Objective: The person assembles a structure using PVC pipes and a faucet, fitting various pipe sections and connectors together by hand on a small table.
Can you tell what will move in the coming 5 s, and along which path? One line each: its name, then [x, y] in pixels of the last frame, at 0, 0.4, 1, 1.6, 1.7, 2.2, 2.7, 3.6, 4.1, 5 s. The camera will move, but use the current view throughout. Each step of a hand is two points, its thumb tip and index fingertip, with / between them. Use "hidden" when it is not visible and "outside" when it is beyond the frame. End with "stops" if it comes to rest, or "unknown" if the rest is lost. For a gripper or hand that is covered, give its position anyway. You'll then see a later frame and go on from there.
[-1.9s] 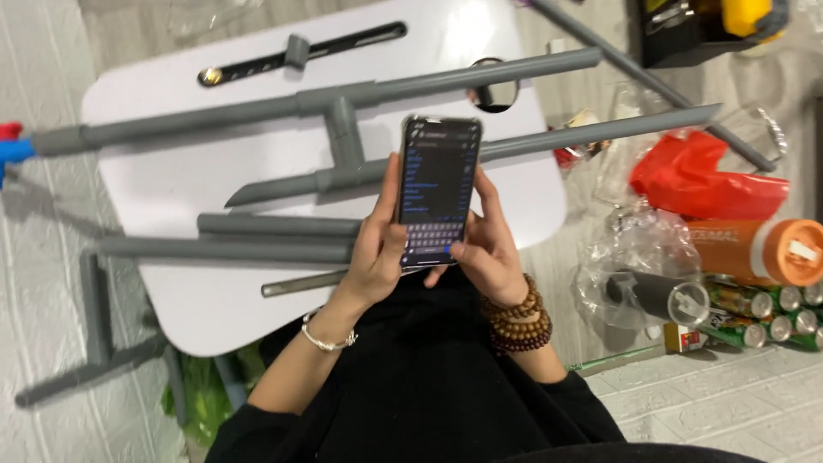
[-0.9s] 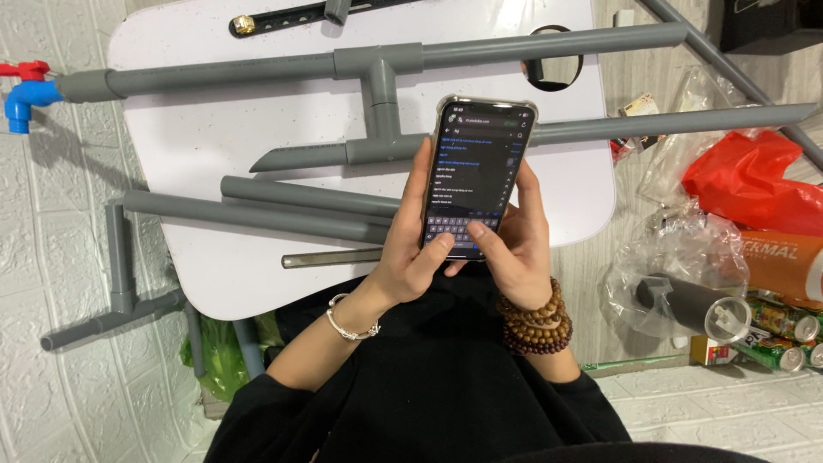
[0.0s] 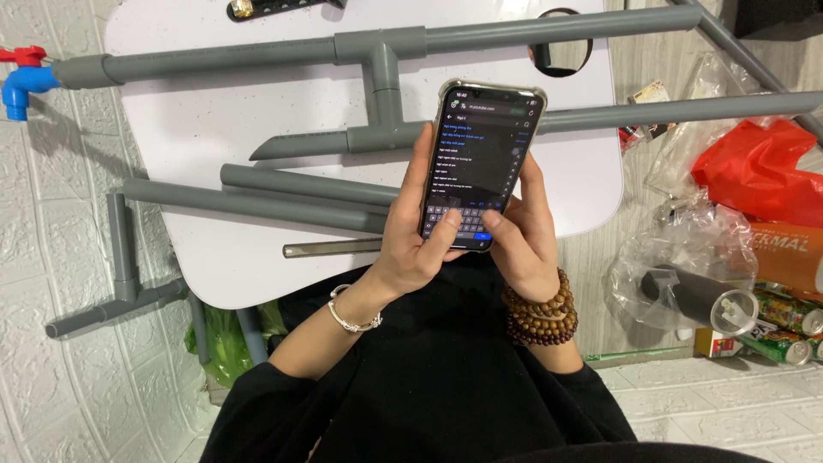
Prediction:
black smartphone in clear case: [478, 166] [476, 167] [475, 171] [466, 177] [466, 178] [480, 183] [491, 180] [470, 186] [423, 166] [373, 145]
left hand: [456, 210]/[426, 126] [460, 219]/[419, 123] [437, 230]/[419, 138] [431, 161]/[426, 86] [437, 155]/[430, 89] [399, 150]/[422, 131] [434, 190]/[448, 149] [398, 194]/[445, 151] [324, 188]/[374, 135] [298, 151]/[339, 93]
right hand: [493, 208]/[512, 136] [472, 236]/[513, 135] [463, 248]/[508, 140] [459, 251]/[498, 145] [459, 251]/[499, 144] [477, 254]/[520, 149] [493, 249]/[535, 148] [488, 187]/[481, 143] [402, 232]/[433, 123] [379, 213]/[402, 100]

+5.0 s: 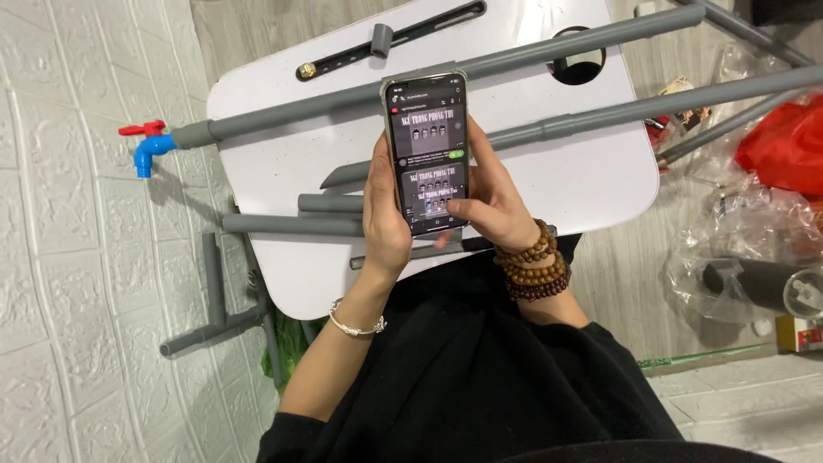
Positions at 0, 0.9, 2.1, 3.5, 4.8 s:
black smartphone in clear case: [430, 156] [479, 142] [552, 157] [641, 226] [641, 226]
gray H-shaped PVC pipe assembly with blue faucet: [405, 81] [405, 81] [405, 81] [439, 89] outside
left hand: [380, 158]/[408, 111] [465, 145]/[494, 100] [482, 180]/[506, 120] [439, 147]/[420, 121] outside
right hand: [444, 206]/[456, 111] [505, 205]/[546, 100] [519, 222]/[572, 125] [678, 198]/[713, 189] [571, 169]/[579, 186]

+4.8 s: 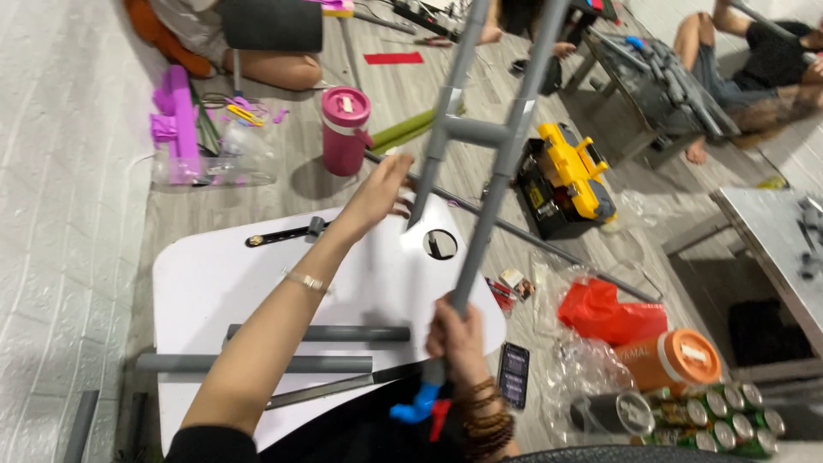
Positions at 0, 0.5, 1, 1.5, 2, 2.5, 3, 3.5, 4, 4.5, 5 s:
gray H-shaped PVC pipe assembly with blue faucet: [476, 131] [678, 229] [804, 252] outside [717, 348] [644, 346] [437, 191] [396, 222] [402, 245] [459, 290] [462, 278]
left hand: [409, 154]/[416, 165] [334, 283]/[339, 269] [315, 307]/[318, 291] [310, 311]/[313, 295] [324, 310]/[325, 296] [317, 312]/[319, 303] [309, 214]/[335, 192] [364, 212]/[361, 216] [349, 214]/[358, 214] [32, 169]/[92, 150] [138, 269]/[132, 282]
right hand: [435, 302]/[442, 314] [583, 327]/[586, 335] [694, 314]/[686, 317] outside [745, 325]/[752, 330] [665, 302]/[665, 323] [478, 355]/[489, 362] [469, 352]/[471, 351] [493, 336]/[499, 344] [575, 311]/[575, 307] [568, 275]/[570, 273]

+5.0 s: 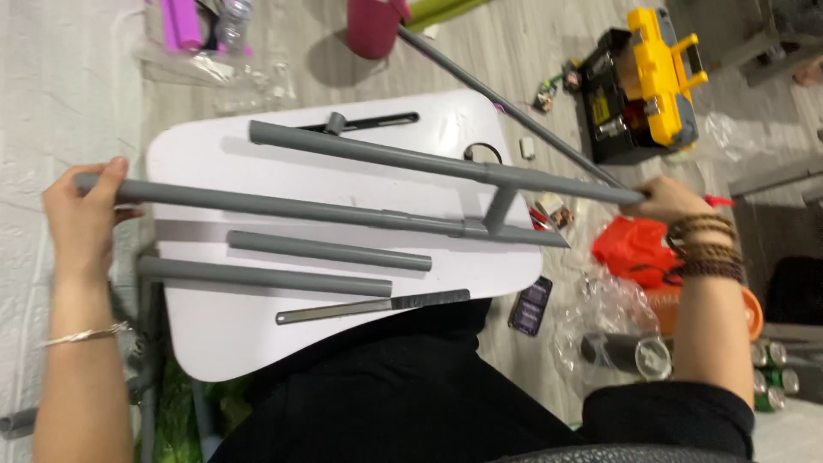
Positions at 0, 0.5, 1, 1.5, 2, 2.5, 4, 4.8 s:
gray H-shaped PVC pipe assembly with blue faucet: [500, 206] [480, 204] [480, 197] [484, 200] [457, 195] [454, 195] [454, 204] [457, 202]
short gray PVC connector piece: [334, 123] [334, 123] [334, 123] [334, 123] [288, 102] [232, 167] [232, 186] [254, 197]
left hand: [117, 159]/[115, 174] [103, 191]/[113, 215] [144, 195]/[137, 208] [270, 138]/[262, 132] [296, 115]/[285, 117] [234, 171]/[238, 160] [244, 192]/[242, 189] [255, 207]/[244, 185]
right hand: [624, 212]/[625, 209] [649, 203]/[654, 186] [558, 237]/[561, 215] [498, 202]/[504, 170] [431, 191]/[424, 158] [430, 183]/[426, 163] [433, 192]/[428, 171] [432, 193]/[426, 174]

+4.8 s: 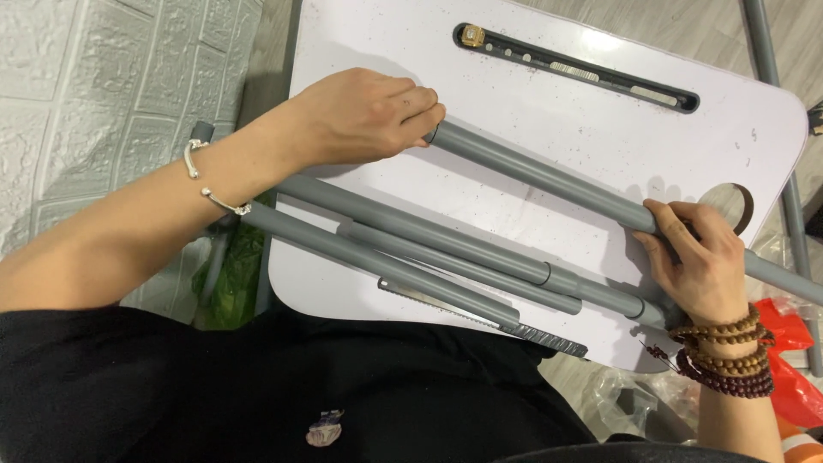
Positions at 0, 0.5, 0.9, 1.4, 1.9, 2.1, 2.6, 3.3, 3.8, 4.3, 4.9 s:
gray H-shaped PVC pipe assembly with blue faucet: [666, 268] [661, 270] [660, 268] [664, 268] [664, 276] [667, 269] [657, 272] [657, 267] [661, 277] [657, 276] [648, 274]
short gray PVC connector piece: [430, 131] [422, 129] [416, 128] [426, 127] [422, 134] [421, 135] [413, 137] [422, 131] [464, 144] [462, 150] [458, 145]
left hand: [423, 141]/[428, 110] [432, 154]/[430, 128] [436, 148]/[441, 125] [428, 117]/[456, 109] [431, 134]/[448, 129] [430, 135]/[421, 157] [410, 152]/[440, 116] [424, 129]/[426, 110] [456, 156]/[468, 133] [454, 164]/[472, 128] [457, 152]/[473, 133]
right hand: [639, 230]/[650, 202] [636, 232]/[648, 205] [633, 232]/[646, 205] [638, 232]/[652, 202] [634, 234]/[649, 204] [631, 232]/[649, 204] [627, 235]/[641, 204] [635, 228]/[642, 201] [596, 230]/[620, 203] stops

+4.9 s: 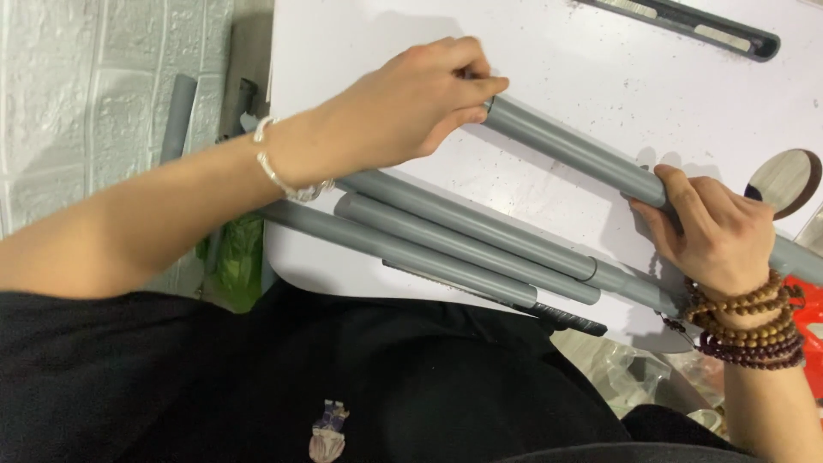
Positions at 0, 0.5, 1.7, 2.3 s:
gray H-shaped PVC pipe assembly with blue faucet: [694, 255] [693, 256] [695, 261] [725, 291]
short gray PVC connector piece: [482, 105] [468, 102] [486, 129] [499, 181]
left hand: [480, 115]/[501, 90] [451, 110]/[490, 90] [493, 146]/[508, 105] [519, 201]/[540, 188]
right hand: [632, 199]/[663, 171] [628, 202]/[660, 175] [628, 212]/[655, 184] [623, 242]/[651, 206]

